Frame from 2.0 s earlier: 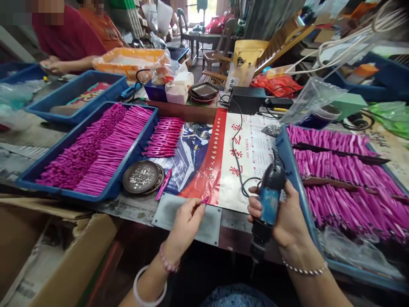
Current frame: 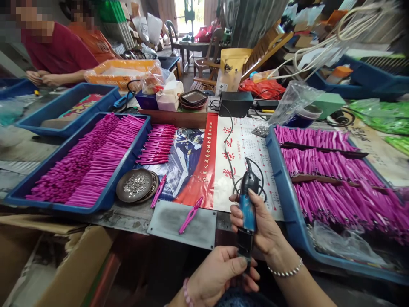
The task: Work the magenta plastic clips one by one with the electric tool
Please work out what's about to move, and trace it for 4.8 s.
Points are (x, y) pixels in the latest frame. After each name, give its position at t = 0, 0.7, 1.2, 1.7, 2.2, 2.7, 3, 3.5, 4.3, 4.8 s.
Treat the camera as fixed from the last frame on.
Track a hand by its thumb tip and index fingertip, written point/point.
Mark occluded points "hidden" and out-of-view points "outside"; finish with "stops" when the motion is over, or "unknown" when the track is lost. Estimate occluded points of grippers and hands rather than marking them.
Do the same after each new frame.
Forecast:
blue and black electric screwdriver: (247, 215) (251, 219) (242, 221) (244, 220) (243, 218) (257, 223) (266, 225) (268, 222) (263, 213) (234, 181)
magenta plastic clip: (191, 215) (191, 215) (191, 215) (191, 215) (191, 215) (199, 204) (190, 224) (198, 230) (210, 213) (203, 214)
left hand: (249, 257)/(255, 263) (261, 273)/(254, 267) (253, 277)/(257, 281) (257, 275)/(258, 274) (258, 276)/(256, 271) (201, 205)/(201, 206) (198, 208)/(200, 211) (201, 206)/(210, 220) (210, 215)/(216, 209) (206, 204)/(205, 202)
right hand: (247, 190)/(233, 199) (260, 188)/(234, 202) (242, 202)/(231, 207) (243, 202)/(233, 204) (243, 204)/(235, 204) (256, 218)/(244, 209) (267, 222)/(259, 211) (265, 221)/(253, 208) (253, 209)/(249, 200) (223, 189)/(230, 179)

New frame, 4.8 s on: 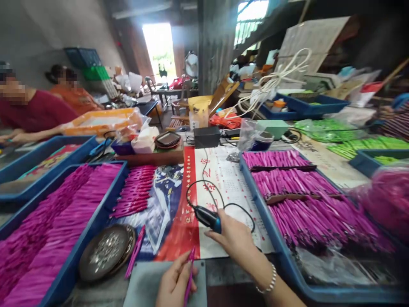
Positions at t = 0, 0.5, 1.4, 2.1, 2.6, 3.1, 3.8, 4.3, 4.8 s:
blue and black electric screwdriver: (215, 223) (229, 216) (212, 225) (216, 234) (216, 234) (216, 234) (216, 234) (226, 227) (231, 254)
magenta plastic clip: (190, 275) (179, 282) (156, 296) (154, 300) (165, 285) (168, 291) (181, 293) outside outside
right hand: (210, 231)/(215, 218) (208, 228)/(215, 213) (211, 233)/(213, 222) (187, 252)/(190, 260) (177, 282)/(184, 289) (182, 282)/(187, 292) (194, 278)/(196, 282) (221, 233)/(228, 211) (254, 233)/(221, 235)

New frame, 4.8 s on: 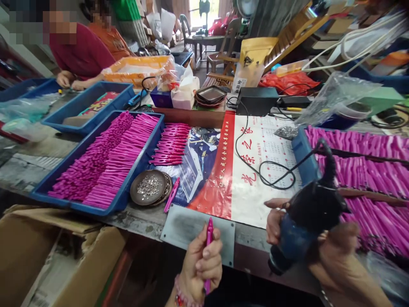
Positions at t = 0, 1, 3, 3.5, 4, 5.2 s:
blue and black electric screwdriver: (302, 229) (286, 195) hidden hidden (321, 295) hidden
magenta plastic clip: (208, 252) (208, 252) (209, 251) (231, 262) (251, 286) (250, 277)
left hand: (208, 227)/(214, 237) (206, 232)/(211, 242) (203, 228)/(210, 240) (226, 251)/(235, 264) (260, 287)/(258, 290) (256, 271)/(259, 295)
right hand: (351, 217)/(272, 204) (275, 181)/(283, 173) unknown

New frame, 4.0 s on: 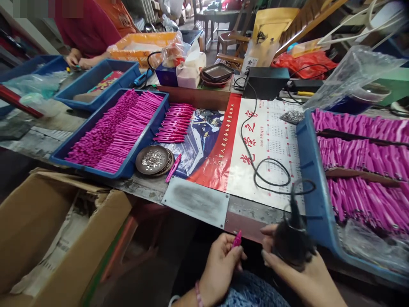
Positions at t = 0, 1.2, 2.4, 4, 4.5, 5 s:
magenta plastic clip: (236, 243) (236, 237) (239, 239) (238, 238) (239, 238) (236, 253)
left hand: (243, 243)/(242, 247) (241, 231)/(242, 251) (242, 241)/(242, 257) (242, 241)/(241, 255) (244, 242)/(241, 256) (241, 239)/(251, 248)

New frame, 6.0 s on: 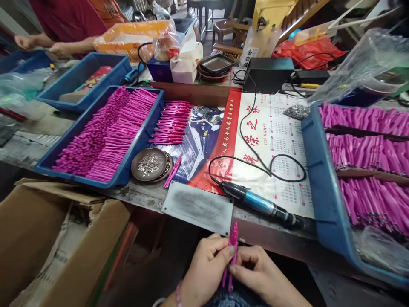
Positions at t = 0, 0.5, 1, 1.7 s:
magenta plastic clip: (232, 254) (233, 253) (232, 253) (232, 234)
left hand: (236, 245)/(234, 268) (236, 247)/(232, 267) (232, 244)/(243, 243) (222, 238)/(233, 227)
right hand: (227, 268)/(243, 279) (226, 266)/(238, 279) (235, 268)/(235, 279) (237, 232)/(232, 232)

